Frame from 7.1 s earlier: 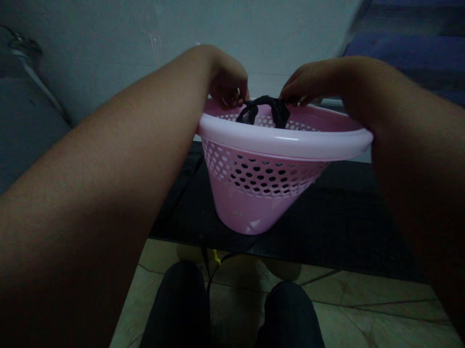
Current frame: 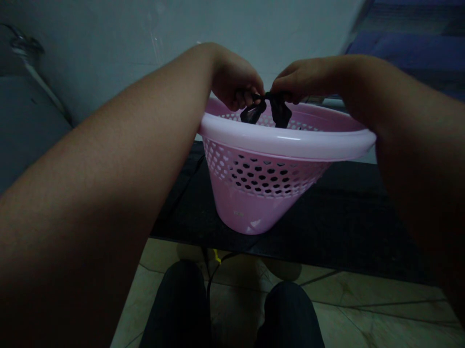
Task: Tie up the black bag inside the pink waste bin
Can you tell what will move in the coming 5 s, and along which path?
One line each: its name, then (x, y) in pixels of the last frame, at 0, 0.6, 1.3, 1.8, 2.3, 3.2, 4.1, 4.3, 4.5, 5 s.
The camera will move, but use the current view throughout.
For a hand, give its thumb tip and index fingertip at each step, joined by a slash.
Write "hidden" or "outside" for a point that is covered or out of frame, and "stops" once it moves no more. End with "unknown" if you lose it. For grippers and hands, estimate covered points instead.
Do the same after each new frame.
left hand: (261, 102)/(257, 96) (261, 104)/(258, 96) (261, 103)/(255, 97) (262, 103)/(262, 101) (262, 104)/(255, 101) (261, 104)/(255, 100) (262, 104)/(259, 109) (261, 104)/(254, 102) stops

